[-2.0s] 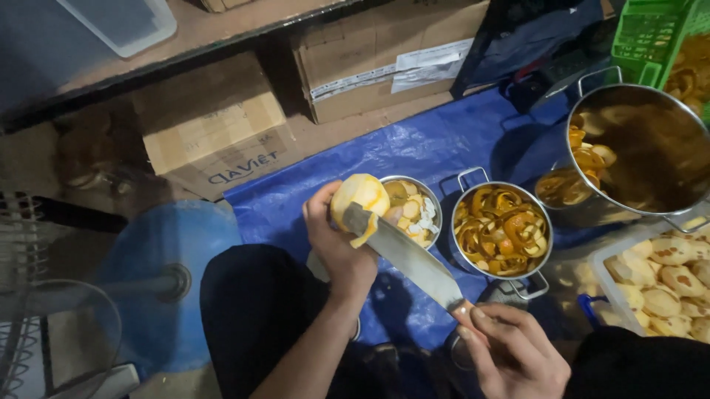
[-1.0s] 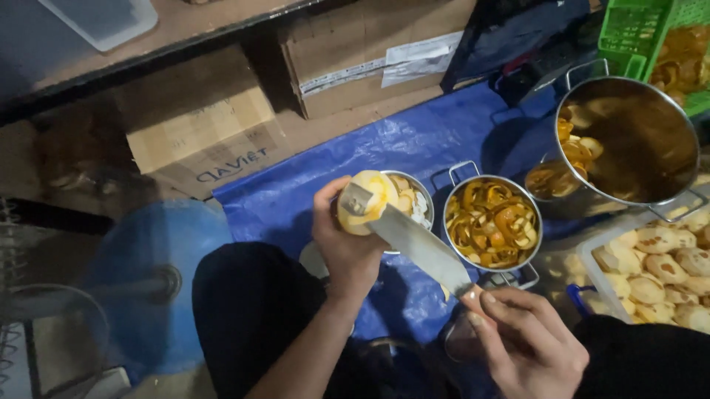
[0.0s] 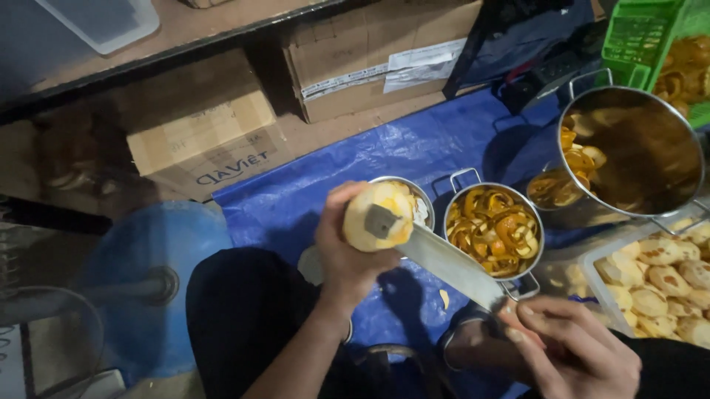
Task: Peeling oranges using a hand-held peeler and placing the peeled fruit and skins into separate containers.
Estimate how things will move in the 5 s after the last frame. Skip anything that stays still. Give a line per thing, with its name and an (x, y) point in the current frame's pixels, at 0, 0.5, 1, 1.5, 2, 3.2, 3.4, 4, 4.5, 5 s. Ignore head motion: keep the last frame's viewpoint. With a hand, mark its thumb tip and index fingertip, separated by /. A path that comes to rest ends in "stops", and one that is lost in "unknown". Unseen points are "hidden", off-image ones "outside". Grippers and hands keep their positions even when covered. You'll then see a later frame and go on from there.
large knife with reddish handle: (455, 268) (469, 245) (487, 269) (495, 276) (490, 272) (492, 277) (493, 275) (460, 247) (427, 216) (432, 254)
pale peeled orange: (377, 217) (402, 241) (397, 218) (395, 217) (400, 226) (416, 232) (419, 232) (404, 225) (380, 209) (412, 216)
left hand: (405, 250)/(366, 191) (433, 273)/(391, 214) (405, 253)/(388, 193) (407, 258)/(388, 191) (408, 263)/(391, 196) (425, 267)/(408, 205) (431, 269)/(413, 210) (416, 257)/(401, 199) (397, 236)/(366, 183) (420, 248)/(396, 189)
right hand: (505, 322)/(517, 314) (517, 305)/(531, 294) (551, 315)/(560, 303) (562, 329)/(561, 302) (545, 322)/(560, 301) (542, 326)/(558, 309) (544, 322)/(556, 304) (509, 286)/(517, 272) (456, 252)/(452, 249) (439, 291)/(438, 292)

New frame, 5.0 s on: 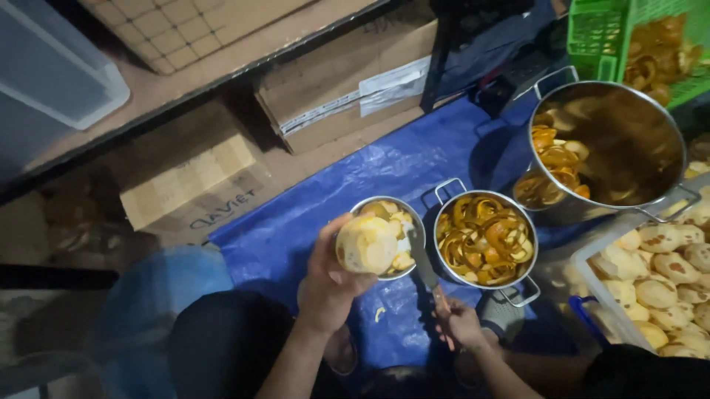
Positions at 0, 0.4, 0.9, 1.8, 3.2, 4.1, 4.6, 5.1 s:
large knife with reddish handle: (426, 268) (457, 243) (434, 290) (469, 273) (448, 293) (439, 304) (430, 295) (425, 264)
pale peeled orange: (366, 245) (376, 241) (393, 242) (380, 251) (396, 235) (394, 229) (406, 230) (378, 230)
left hand: (376, 276)/(350, 220) (391, 268)/(356, 210) (407, 278)/(373, 210) (400, 281)/(366, 220) (409, 269)/(362, 222) (400, 268)/(341, 221) (412, 266)/(357, 221) (377, 249)/(337, 223)
right hand: (437, 305)/(437, 307) (488, 310)/(495, 294) (488, 355)/(498, 334) (523, 344)/(538, 328) (503, 357)/(516, 347) (493, 371)/(509, 352) (482, 357)/(487, 337) (460, 311)/(452, 310)

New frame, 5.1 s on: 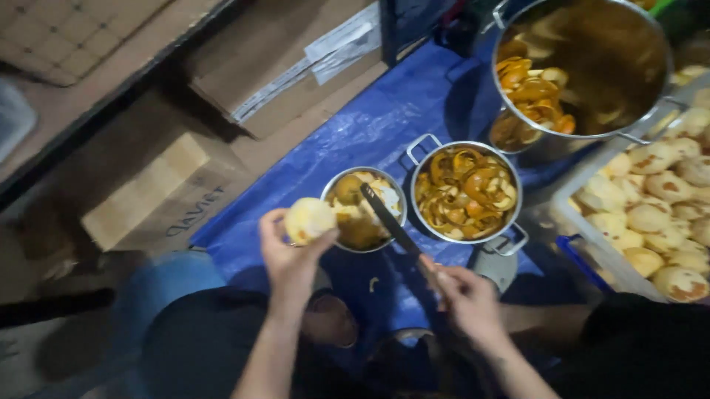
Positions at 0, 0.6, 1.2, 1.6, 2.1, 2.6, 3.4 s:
large knife with reddish handle: (399, 234) (403, 238) (408, 252) (401, 251) (409, 245) (440, 235) (396, 228)
pale peeled orange: (309, 222) (355, 202) (518, 171) (518, 171) (518, 171) (518, 171) (619, 191)
left hand: (335, 232)/(290, 213) (361, 218)/(326, 199) (436, 176)/(444, 168) (459, 147)/(454, 149) (450, 142)/(463, 133) (398, 203)/(404, 181) (597, 217)/(597, 169)
right hand: (439, 276)/(432, 275) (428, 278)/(423, 272) (423, 286)/(427, 285) (418, 290)/(419, 288) (423, 269)/(419, 271) (465, 286)/(457, 280) (419, 296)/(418, 293)

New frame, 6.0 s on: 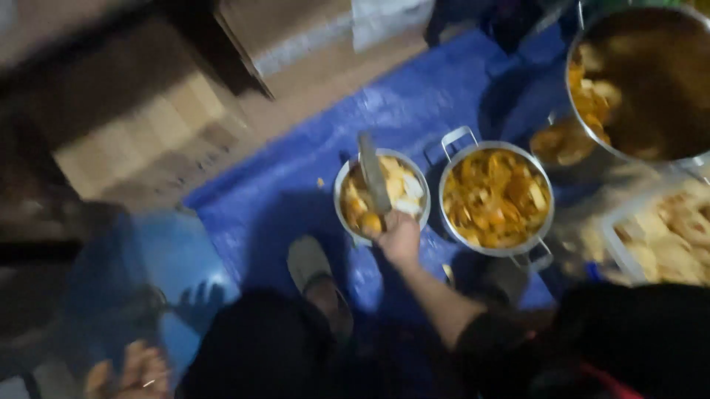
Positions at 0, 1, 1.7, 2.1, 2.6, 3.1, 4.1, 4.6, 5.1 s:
large knife with reddish handle: (377, 186) (533, 126) (431, 209) (405, 222) (418, 219) (412, 215) (407, 217) (399, 214) (400, 229)
orange with dark-speckled skin: (372, 224) (418, 203) (382, 188) (367, 205) (346, 192) (408, 229) (384, 215) (315, 209) (287, 313)
left hand: (100, 369)/(141, 347) (356, 138)/(401, 154) (315, 147)/(368, 135) (307, 163)/(336, 149) (292, 157)/(324, 138) (325, 161)/(363, 167) (328, 173)/(363, 155) (275, 167)/(294, 138) (296, 196)/(283, 154)
right hand: (365, 230)/(389, 230) (502, 235)/(540, 236) (499, 267)/(526, 259) (475, 277)/(499, 263) (489, 277)/(515, 268) (484, 261)/(507, 262) (470, 275)/(502, 272) (464, 282)/(491, 274) (459, 306)/(478, 301)

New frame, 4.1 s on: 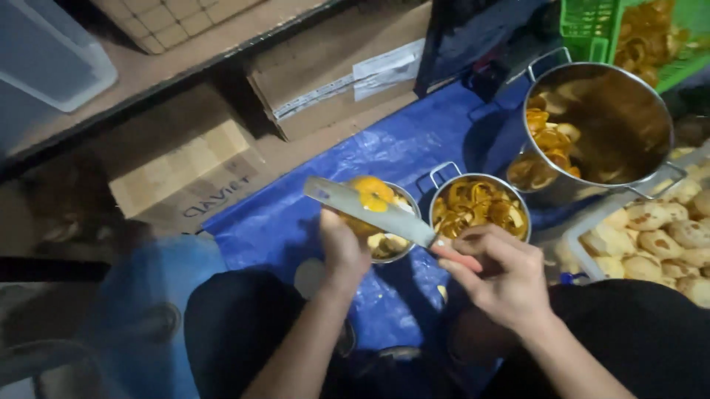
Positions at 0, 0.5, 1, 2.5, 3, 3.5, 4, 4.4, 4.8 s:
large knife with reddish handle: (390, 219) (385, 218) (386, 229) (404, 265) (437, 162) (420, 215) (404, 223) (424, 208) (424, 225)
orange with dark-speckled skin: (367, 203) (332, 180) (327, 191) (369, 199) (352, 166) (357, 190) (364, 194) (366, 198) (353, 191)
left hand: (332, 192)/(359, 179) (294, 182)/(308, 163) (310, 198)/(301, 171) (356, 187)/(360, 185) (375, 177)/(334, 142) (378, 216)/(338, 160) (403, 221)/(344, 168) (396, 219)/(349, 167) (393, 216)/(332, 166)
right hand: (439, 262)/(462, 259) (435, 269)/(455, 262) (433, 288)/(447, 283) (399, 272)/(407, 274) (456, 227)/(475, 205) (475, 265)/(486, 251) (459, 267)/(478, 258) (480, 251)/(494, 243) (482, 268)/(504, 263)

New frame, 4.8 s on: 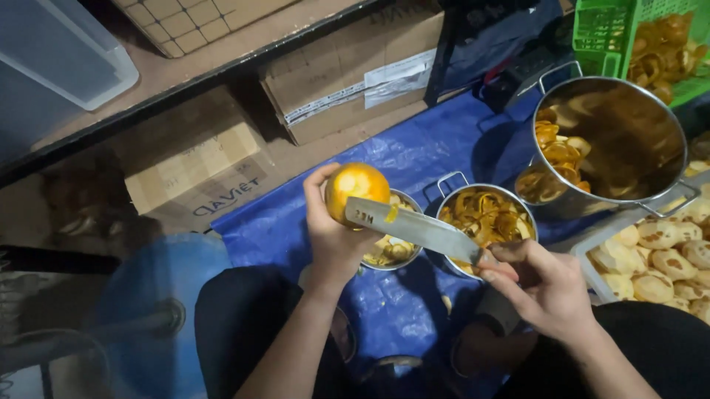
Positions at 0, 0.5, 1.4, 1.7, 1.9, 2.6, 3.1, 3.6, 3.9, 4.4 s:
large knife with reddish handle: (427, 232) (432, 226) (448, 225) (451, 227) (442, 227) (466, 231) (475, 231) (456, 232) (451, 232) (464, 232)
orange with dark-speckled skin: (357, 195) (368, 201) (374, 207) (370, 203) (382, 208) (380, 214) (383, 213) (374, 202) (378, 203) (376, 213)
left hand: (395, 220)/(338, 170) (402, 223)/(353, 175) (391, 244)/(382, 174) (396, 234)/(371, 179) (402, 241)/(388, 182) (392, 249)/(391, 187) (397, 246)/(388, 183) (397, 231)/(371, 175) (403, 234)/(378, 176) (389, 246)/(385, 181)
right hand: (484, 276)/(507, 272) (485, 267)/(507, 263) (504, 264)/(520, 256) (511, 268)/(520, 253) (500, 264)/(510, 250) (521, 267)/(533, 261) (535, 271)/(539, 260) (509, 273)/(519, 260) (500, 273)/(514, 263) (522, 274)/(531, 265)

